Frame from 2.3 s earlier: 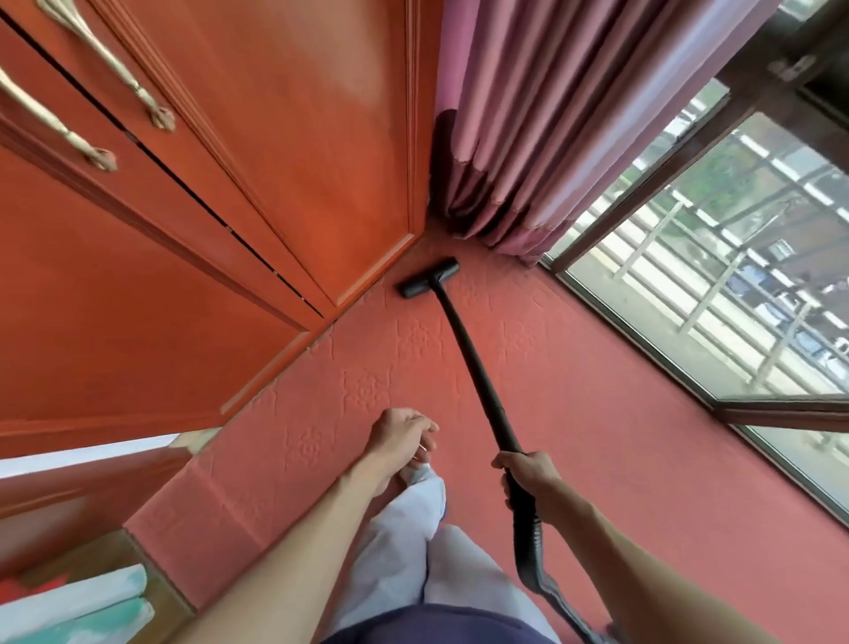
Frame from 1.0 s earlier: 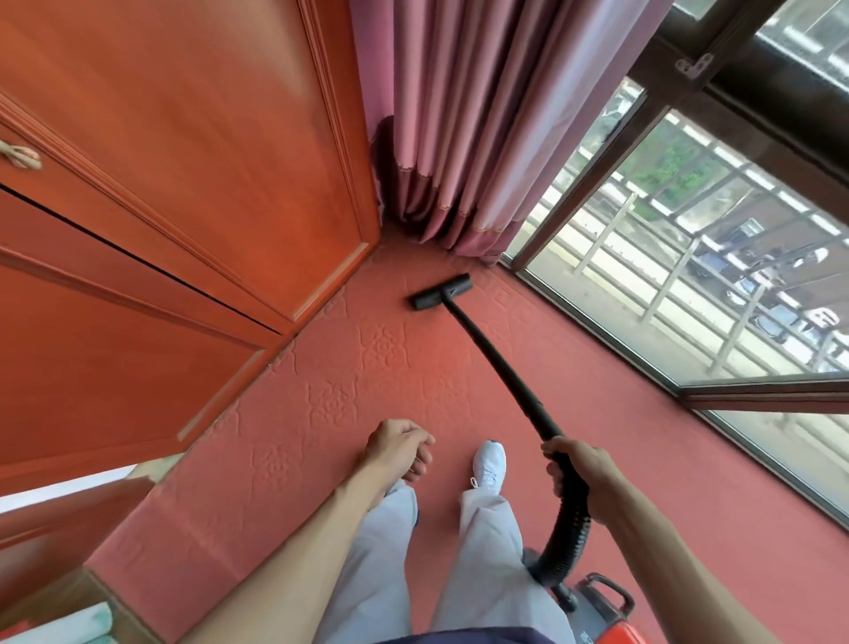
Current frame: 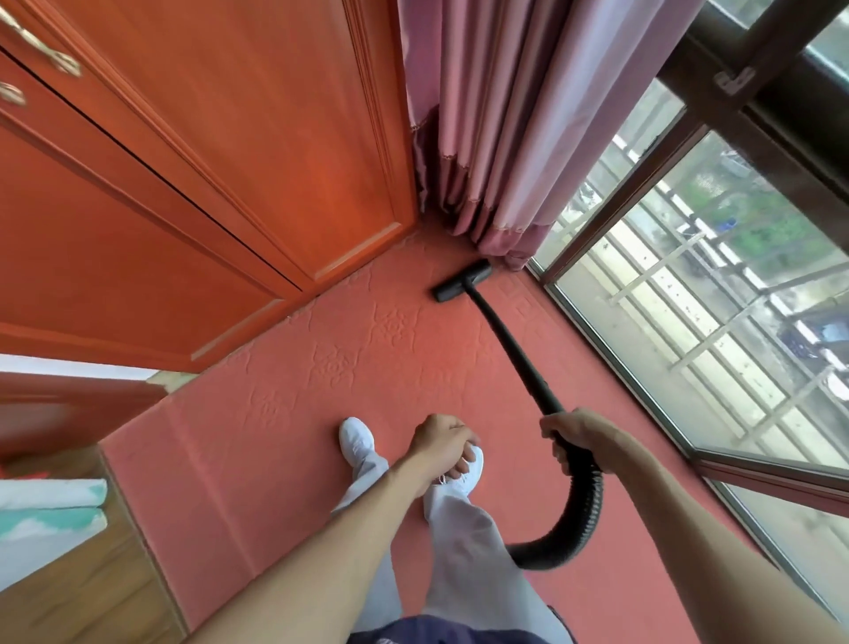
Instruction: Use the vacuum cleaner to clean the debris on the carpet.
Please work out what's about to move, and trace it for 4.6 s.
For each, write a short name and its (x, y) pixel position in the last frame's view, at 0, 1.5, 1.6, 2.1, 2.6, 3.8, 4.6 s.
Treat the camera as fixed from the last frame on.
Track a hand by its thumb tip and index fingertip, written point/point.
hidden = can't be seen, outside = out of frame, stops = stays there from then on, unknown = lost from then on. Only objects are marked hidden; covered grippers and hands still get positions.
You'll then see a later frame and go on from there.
black suction tube with floor nozzle and hose: (515, 353) (480, 333) (487, 366) (420, 369) (364, 471) (214, 572) outside
left hand: (470, 440)/(478, 447) (420, 424)/(434, 429) (442, 424)/(454, 428) (422, 446)/(434, 452) (316, 510)/(331, 513) outside outside
right hand: (549, 440)/(554, 440) (513, 394)/(518, 401) (530, 429)/(538, 440) (451, 415)/(461, 421) (426, 534)/(435, 553) (263, 633)/(265, 642) outside

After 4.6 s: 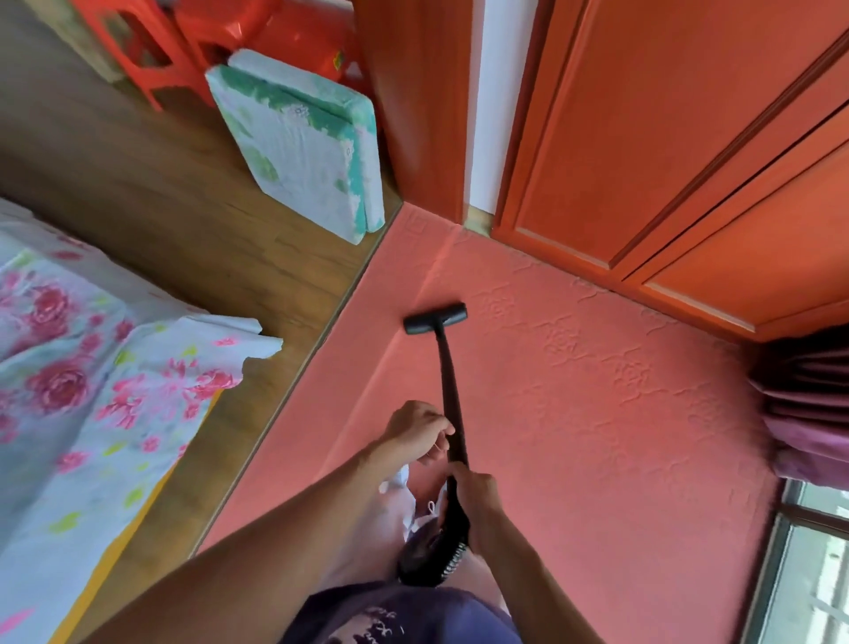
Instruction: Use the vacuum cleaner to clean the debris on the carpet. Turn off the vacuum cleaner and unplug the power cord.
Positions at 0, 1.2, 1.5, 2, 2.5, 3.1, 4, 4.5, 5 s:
black suction tube with floor nozzle and hose: (450, 392) (424, 306) (427, 309) (459, 391) (384, 564) outside outside outside (378, 629)
left hand: (444, 429)/(451, 436) (268, 293)/(271, 294) (241, 292)/(246, 294) (291, 359)/(290, 367) (208, 609)/(198, 630) outside outside outside outside
right hand: (440, 472)/(441, 488) (324, 312)/(326, 318) (318, 313)/(320, 320) (353, 427)/(352, 437) outside outside outside outside outside

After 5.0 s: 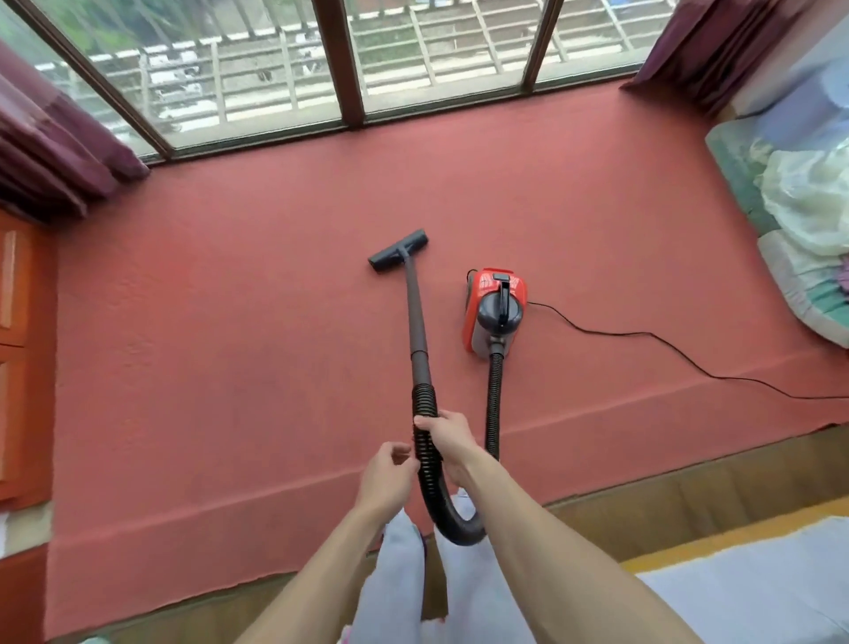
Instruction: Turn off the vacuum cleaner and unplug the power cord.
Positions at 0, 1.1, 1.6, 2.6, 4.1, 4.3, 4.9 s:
black suction tube with floor nozzle and hose: (417, 325) (345, 340) (345, 340) (345, 340) (345, 340) (345, 340) hidden
left hand: (415, 455)/(414, 449) (383, 377)/(392, 377) (521, 291)/(529, 293) (507, 269)/(492, 268) (513, 158)/(516, 162) (566, 102)/(569, 110) outside
right hand: (412, 425)/(416, 428) (442, 360)/(439, 349) (592, 267)/(580, 265) (514, 258)/(505, 248) (538, 147)/(530, 149) (591, 53)/(583, 63) outside

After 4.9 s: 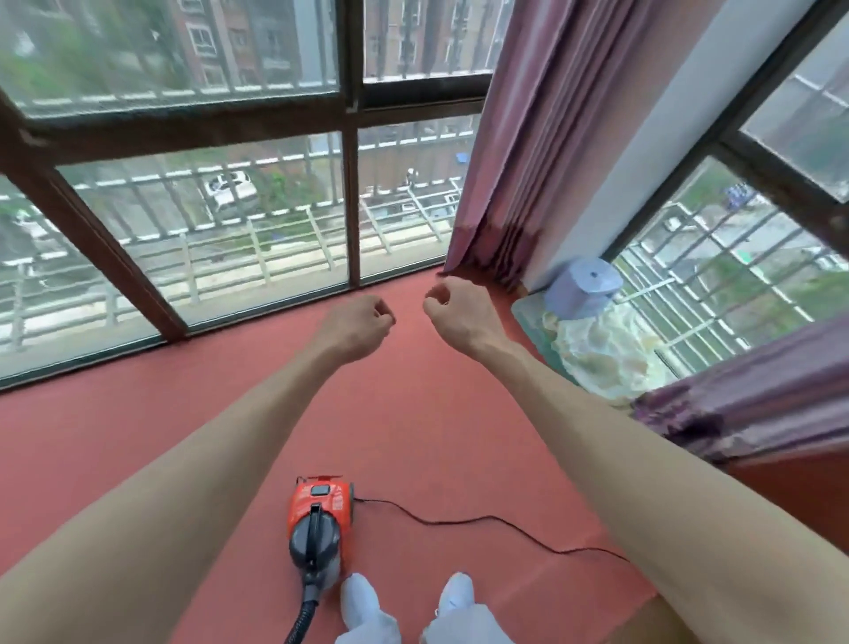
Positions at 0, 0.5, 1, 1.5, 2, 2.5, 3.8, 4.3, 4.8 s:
black power cord with plug: (491, 518) (491, 518) (491, 518) (491, 518) (491, 518) (491, 518) hidden hidden outside
left hand: (385, 319)/(395, 327) (609, 349)/(615, 358) outside outside outside outside outside outside outside
right hand: (431, 299)/(428, 299) (695, 367)/(685, 367) outside outside outside outside unknown

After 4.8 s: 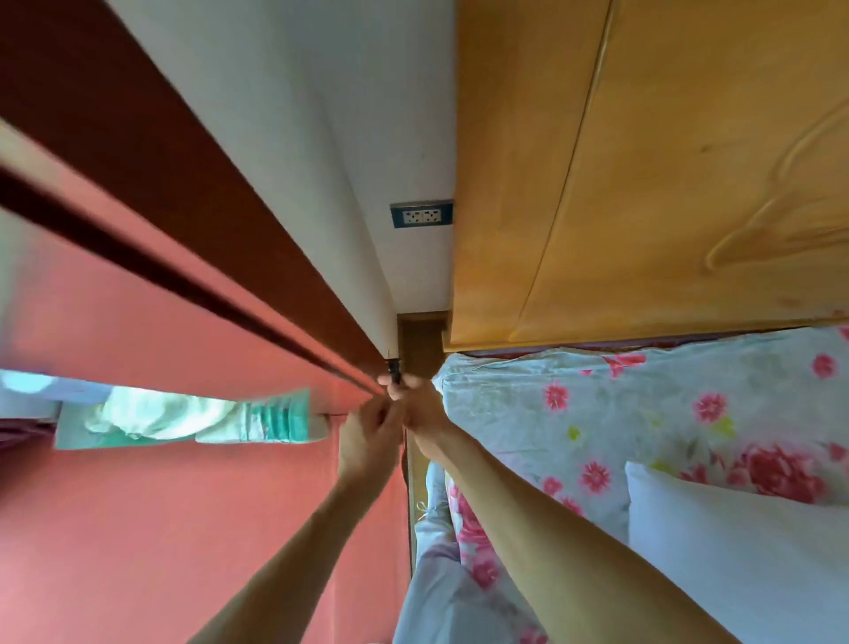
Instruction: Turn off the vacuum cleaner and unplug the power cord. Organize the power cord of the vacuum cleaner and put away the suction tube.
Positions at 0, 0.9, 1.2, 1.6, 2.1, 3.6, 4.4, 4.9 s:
black power cord with plug: (395, 373) outside outside outside outside outside outside outside
left hand: (400, 405)/(403, 430) outside outside outside unknown
right hand: (385, 387)/(377, 390) outside outside outside outside outside outside outside

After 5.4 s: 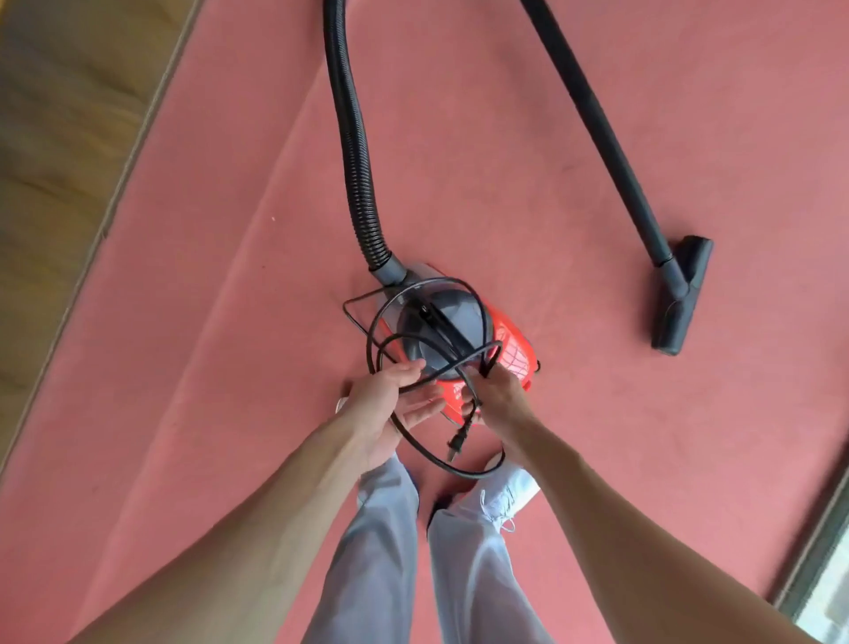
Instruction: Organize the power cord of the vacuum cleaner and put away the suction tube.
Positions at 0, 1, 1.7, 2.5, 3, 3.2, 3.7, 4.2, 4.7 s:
black suction tube with floor nozzle and hose: (600, 130) (600, 130) (600, 130) (570, 76) (721, 23) outside outside outside outside
red and grey canister vacuum cleaner: (454, 339) (464, 339) (442, 298) (536, 226) (530, 241) (573, 193) outside outside outside
black power cord with plug: (431, 365) (450, 325) (443, 245) (549, 160) (570, 156) (677, 70) outside outside outside
left hand: (419, 375)/(430, 368) (479, 316)/(467, 330) (456, 237)/(437, 253) (558, 160)/(554, 161) (586, 140)/(573, 162) (695, 77)/(687, 94) outside outside outside
right hand: (467, 365)/(462, 382) (551, 374)/(533, 388) (567, 251)/(557, 260) (592, 185)/(621, 161) (697, 121)/(705, 116) outside outside outside outside

